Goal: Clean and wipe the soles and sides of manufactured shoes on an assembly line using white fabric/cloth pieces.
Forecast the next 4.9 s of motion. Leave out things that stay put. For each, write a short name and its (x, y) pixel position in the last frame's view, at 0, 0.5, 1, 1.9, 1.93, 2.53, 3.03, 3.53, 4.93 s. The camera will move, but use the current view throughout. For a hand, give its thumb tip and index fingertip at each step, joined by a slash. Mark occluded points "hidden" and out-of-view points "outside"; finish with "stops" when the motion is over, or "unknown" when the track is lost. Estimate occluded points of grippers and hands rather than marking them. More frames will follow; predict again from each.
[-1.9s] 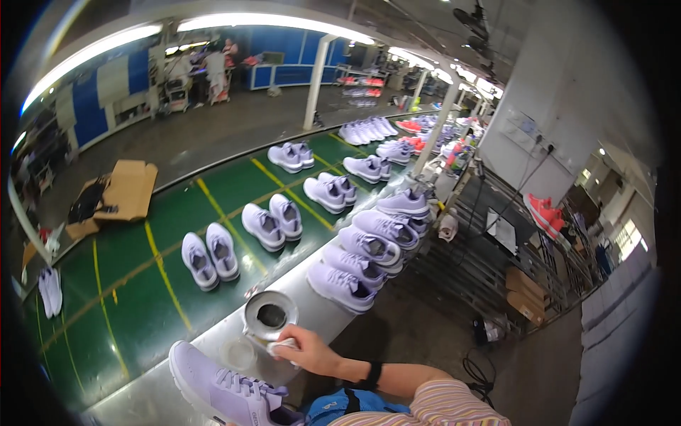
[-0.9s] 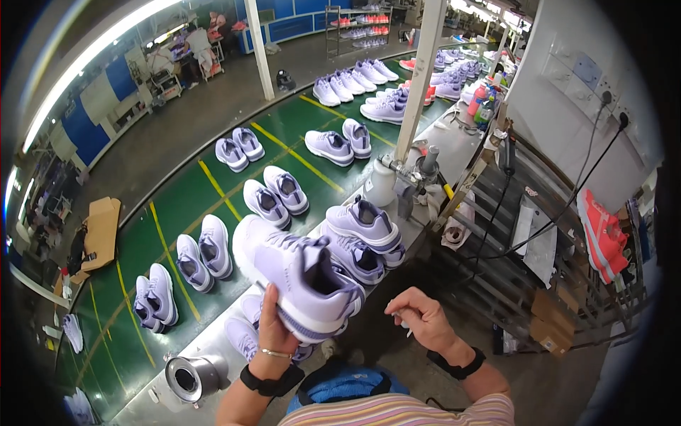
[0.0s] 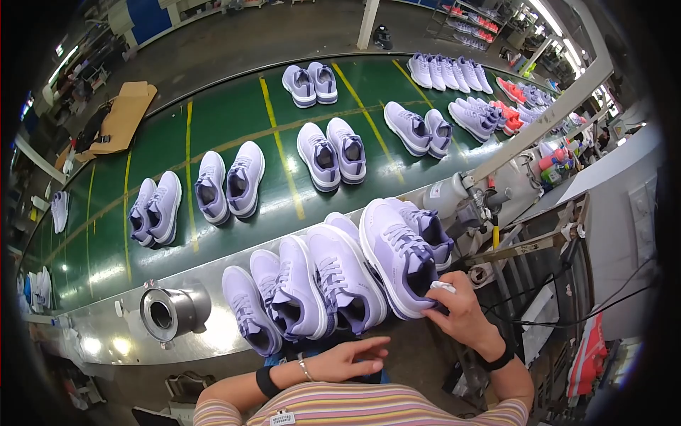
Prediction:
white wiping cloth: (443, 288) (432, 282) (457, 297) (151, 399) (150, 398) (124, 357) (123, 339) (139, 336) (110, 332)
left hand: (379, 363)/(387, 338) (371, 382)/(381, 355) (343, 402)/(346, 377) (127, 421)/(130, 423) (126, 418)/(130, 421) (102, 370)/(108, 379) (96, 346)/(98, 351) (84, 350)/(84, 354) (72, 360)/(77, 366)
right hand: (428, 314)/(432, 297) (421, 302)/(423, 289) (441, 308)/(442, 296) (150, 403)/(147, 397) (148, 401)/(146, 395) (119, 359)/(120, 355) (117, 340)/(119, 335) (136, 334)/(137, 329) unknown

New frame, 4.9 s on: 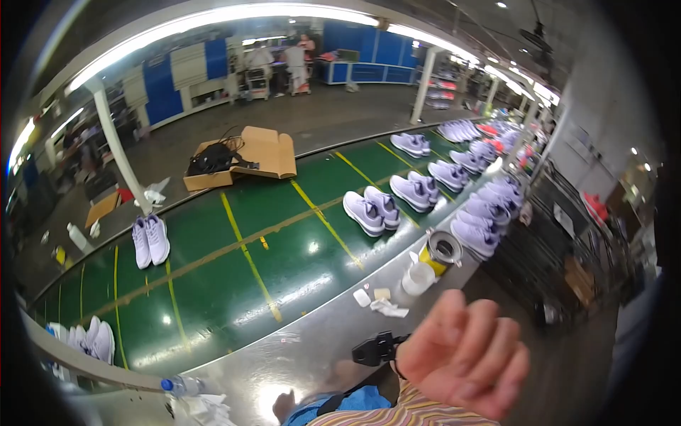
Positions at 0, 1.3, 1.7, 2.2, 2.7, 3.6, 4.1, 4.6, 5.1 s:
white wiping cloth: (388, 309) (388, 309) (388, 309) (388, 309) (388, 309) (389, 299) (372, 292) (270, 339) (264, 352)
lavender sneaker: (92, 337) (92, 337) (90, 339) outside (254, 350) (272, 359) (274, 357) (271, 371) (256, 371)
lavender sneaker: (103, 344) (103, 344) (105, 342) outside (290, 348) (316, 354) stops
left hand: outside (117, 367)/(112, 354) (115, 365)/(112, 355) unknown
right hand: outside/(518, 417) (89, 343)/(101, 301) (90, 358)/(97, 311) (91, 369)/(63, 313) (301, 388)/(316, 354) (388, 316)/(389, 308) (377, 293)/(375, 290) (270, 341)/(271, 339) (272, 350)/(275, 349)

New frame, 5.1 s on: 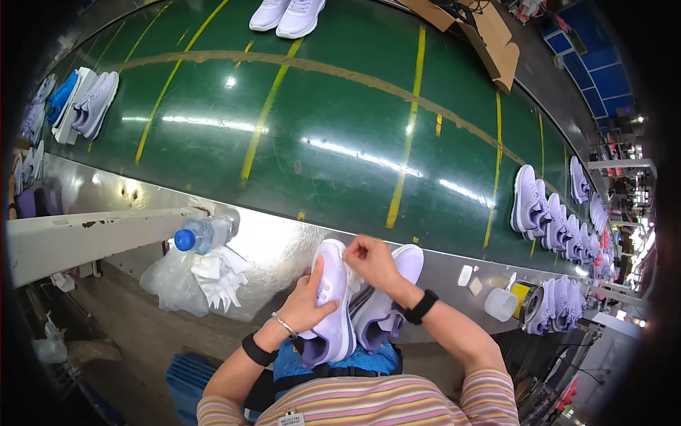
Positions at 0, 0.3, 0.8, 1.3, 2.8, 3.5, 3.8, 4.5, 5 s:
white wiping cloth: (350, 273) (358, 266) (358, 271) (350, 243) (351, 257) (355, 269) (353, 273) (351, 261) (392, 352)
left hand: (336, 306)/(316, 256) (339, 306)/(319, 257) (337, 309)/(320, 259) (337, 309)/(323, 258) (332, 311)/(320, 259) (332, 311)/(321, 260) (331, 313)/(320, 261) (332, 311)/(321, 259) (316, 299)/(304, 247)
right hand: (346, 255)/(349, 256) (350, 248)/(354, 249) (352, 252)/(353, 252) (352, 245)/(351, 246) (355, 261)/(352, 259) (353, 262)/(357, 263) (348, 256)/(352, 257) (349, 261)/(351, 260) (386, 345)/(381, 339)

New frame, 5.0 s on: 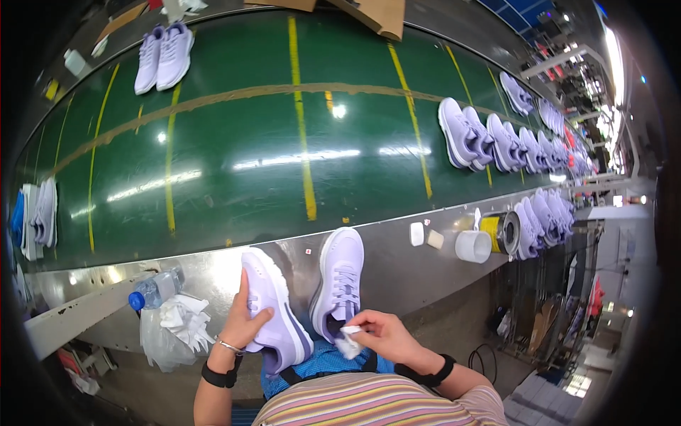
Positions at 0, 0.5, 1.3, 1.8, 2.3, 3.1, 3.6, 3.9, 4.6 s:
white wiping cloth: (349, 341) (341, 321) (329, 290) (305, 274) (300, 274) (295, 271) (298, 279) (290, 260) (327, 292)
lavender sneaker: (273, 311) (271, 306) (289, 307) (286, 309) (288, 308) (285, 309) (284, 310) (285, 309) (298, 311)
lavender sneaker: (338, 283) (344, 274) (390, 266) stops
left hand: (272, 311)/(244, 268) (269, 308)/(248, 259) (292, 314)/(271, 267) (290, 319)/(271, 271) (290, 320)/(271, 272) (287, 321)/(269, 273) (287, 321)/(270, 272) (288, 322)/(271, 273) (286, 304)/(278, 291)
right hand: (349, 335)/(344, 330) (357, 317)/(353, 311) (327, 286)/(324, 277) (304, 274)/(305, 270) (309, 281)/(304, 274) (308, 279)/(302, 273) (308, 286)/(303, 282) (304, 267)/(299, 261) (326, 281)/(316, 275)

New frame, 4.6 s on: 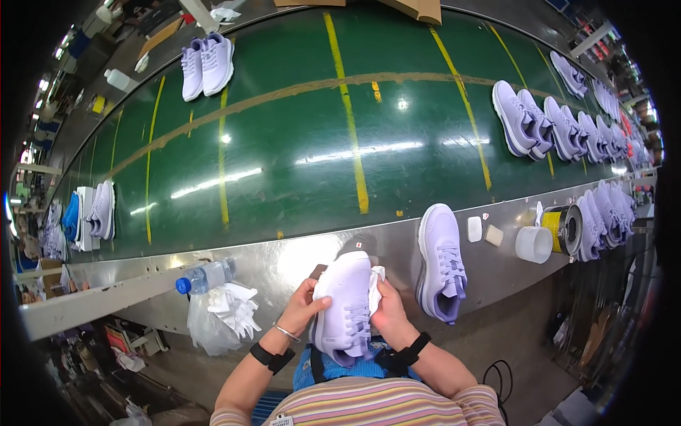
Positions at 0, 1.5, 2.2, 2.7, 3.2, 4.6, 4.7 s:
white wiping cloth: (376, 288) (326, 294) (341, 333) (374, 321) (342, 327) (426, 340) (434, 342)
lavender sneaker: (344, 306) (336, 317) (344, 312) (332, 285) (326, 269) stops
left hand: (330, 298)/(325, 285) (309, 287)/(330, 290) (319, 285)/(339, 286) (288, 262)/(318, 262) (282, 253)/(316, 242) (286, 252)/(320, 244) (290, 251)/(321, 244)
right hand: (375, 276)/(366, 270) (335, 297)/(330, 293) (343, 330)/(338, 328) (378, 335)/(373, 329) (350, 327)/(345, 321) (427, 323)/(424, 316) (438, 323)/(435, 316)

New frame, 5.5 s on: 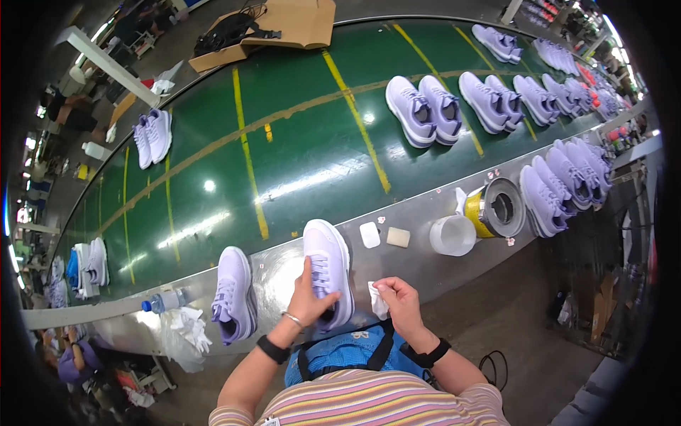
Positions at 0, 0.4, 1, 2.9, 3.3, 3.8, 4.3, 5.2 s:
white wiping cloth: (378, 299) (345, 277) (312, 226) (390, 290) (370, 299) (373, 274) (383, 297) (357, 290)
lavender sneaker: (328, 274) (311, 280) (317, 282) (317, 296) (315, 302) stops
left hand: (337, 295)/(303, 258) (316, 295)/(284, 266) (317, 297)/(291, 265) (309, 318)/(319, 304) (312, 322)/(321, 310) (311, 320)/(321, 307) (307, 329)/(318, 305) (314, 316)/(323, 298)
right hand: (379, 287)/(375, 282) (339, 279)/(341, 274) (305, 230)/(310, 229) (387, 285)/(389, 280) (364, 304)/(366, 298) (368, 270)/(369, 267) (377, 298)/(374, 294) (353, 295)/(349, 289)

